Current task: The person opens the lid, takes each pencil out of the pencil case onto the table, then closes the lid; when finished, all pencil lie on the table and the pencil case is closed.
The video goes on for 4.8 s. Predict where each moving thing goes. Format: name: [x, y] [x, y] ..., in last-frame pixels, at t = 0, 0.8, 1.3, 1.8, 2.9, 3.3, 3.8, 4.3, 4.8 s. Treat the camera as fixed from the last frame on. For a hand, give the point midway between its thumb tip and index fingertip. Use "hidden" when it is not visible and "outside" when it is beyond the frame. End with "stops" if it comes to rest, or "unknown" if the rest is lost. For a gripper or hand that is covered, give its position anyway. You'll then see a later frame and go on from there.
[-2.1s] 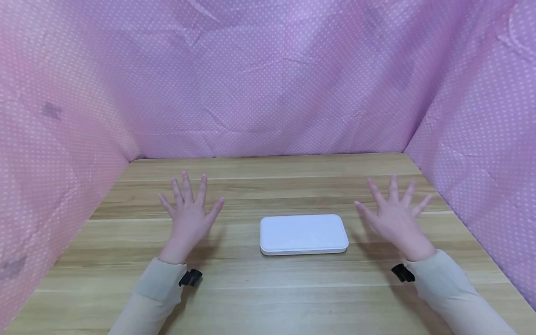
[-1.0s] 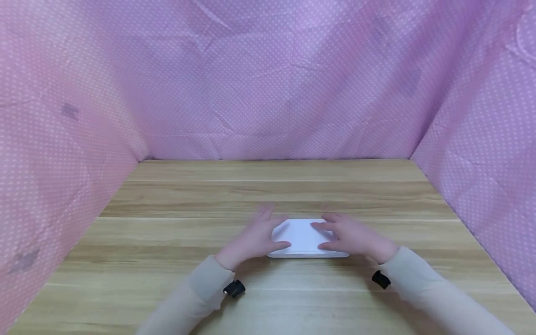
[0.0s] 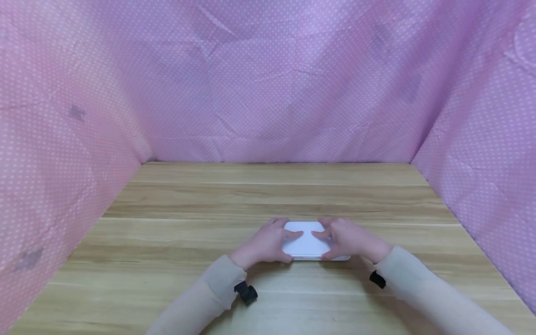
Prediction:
white pencil case with hinged lid: [307, 239] [307, 238] [307, 237] [307, 235] [309, 224] [308, 214] [305, 206] stops
left hand: [297, 248] [296, 247] [296, 246] [293, 243] [289, 238] [287, 235] [280, 232] [275, 232] [274, 235]
right hand: [316, 249] [315, 247] [315, 246] [318, 243] [328, 225] [330, 209] [336, 192] [333, 195] [332, 197]

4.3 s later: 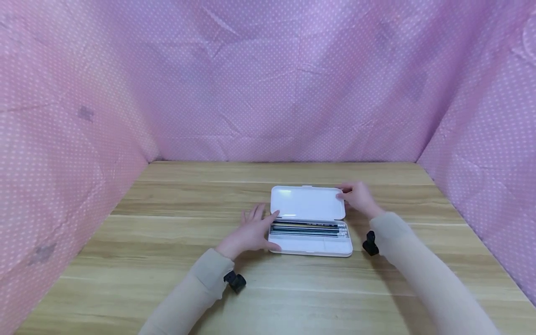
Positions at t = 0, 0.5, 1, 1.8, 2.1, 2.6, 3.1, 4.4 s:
right hand: [337, 194] [336, 196] [338, 190] [313, 203] [306, 216] [303, 230] [303, 233] [302, 234]

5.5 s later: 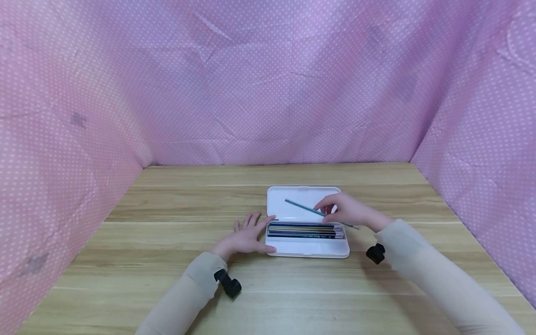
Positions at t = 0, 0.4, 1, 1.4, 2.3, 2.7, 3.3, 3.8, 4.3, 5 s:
teal striped pencil: [322, 214] [343, 198] [363, 210] [362, 216] [360, 218] [361, 217] [357, 214] stops
right hand: [318, 217] [343, 199] [361, 208] [358, 217] [358, 217] [357, 217] [358, 205] [337, 203] [310, 217] [297, 235]

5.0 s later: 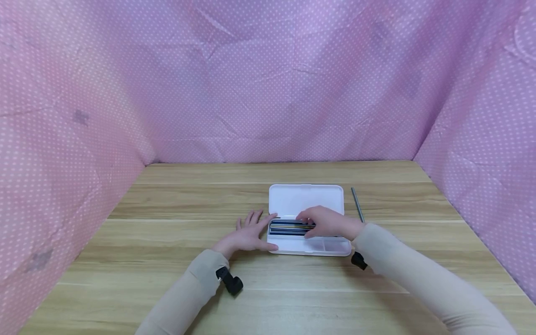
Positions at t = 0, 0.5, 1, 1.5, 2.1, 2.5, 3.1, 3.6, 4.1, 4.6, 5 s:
black and gold striped pencil: hidden hidden hidden [304, 228] [304, 225] [306, 220] [314, 208] [328, 206] [354, 199] [369, 210] [372, 216]
right hand: [298, 232] [300, 236] [299, 234] [300, 234] [300, 230] [299, 223] [308, 207] [323, 203] [350, 194] [365, 206] [368, 212]

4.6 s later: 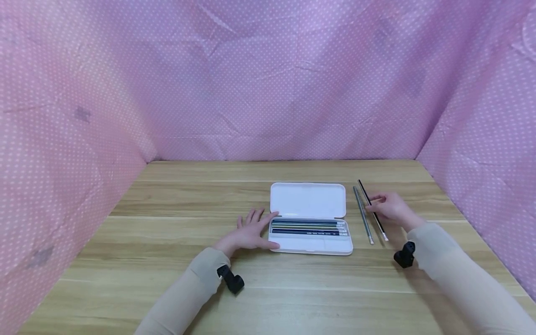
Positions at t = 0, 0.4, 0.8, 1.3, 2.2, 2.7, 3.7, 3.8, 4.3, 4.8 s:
black and gold striped pencil: [373, 210] [375, 217] [373, 217] [372, 216] [369, 216] [368, 215] [371, 222] stops
right hand: [368, 206] [370, 211] [370, 213] [370, 213] [368, 212] [369, 212] [335, 209] [330, 210] [309, 224] [309, 230]

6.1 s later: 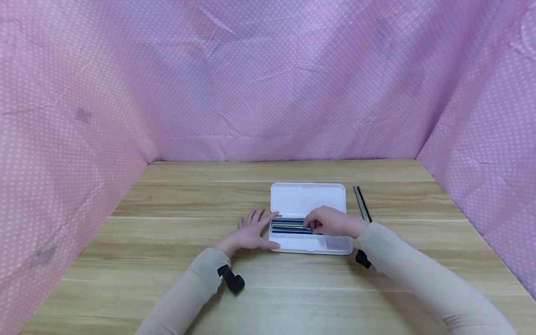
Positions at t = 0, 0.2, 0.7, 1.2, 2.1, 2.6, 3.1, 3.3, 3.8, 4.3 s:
dark blue and silver striped pencil: [307, 225] [307, 226] [310, 223] [316, 214] [346, 208] [368, 204] [381, 208] [385, 210] [382, 216] [377, 217]
right hand: [307, 233] [307, 233] [309, 228] [314, 217] [344, 210] [365, 205] unknown

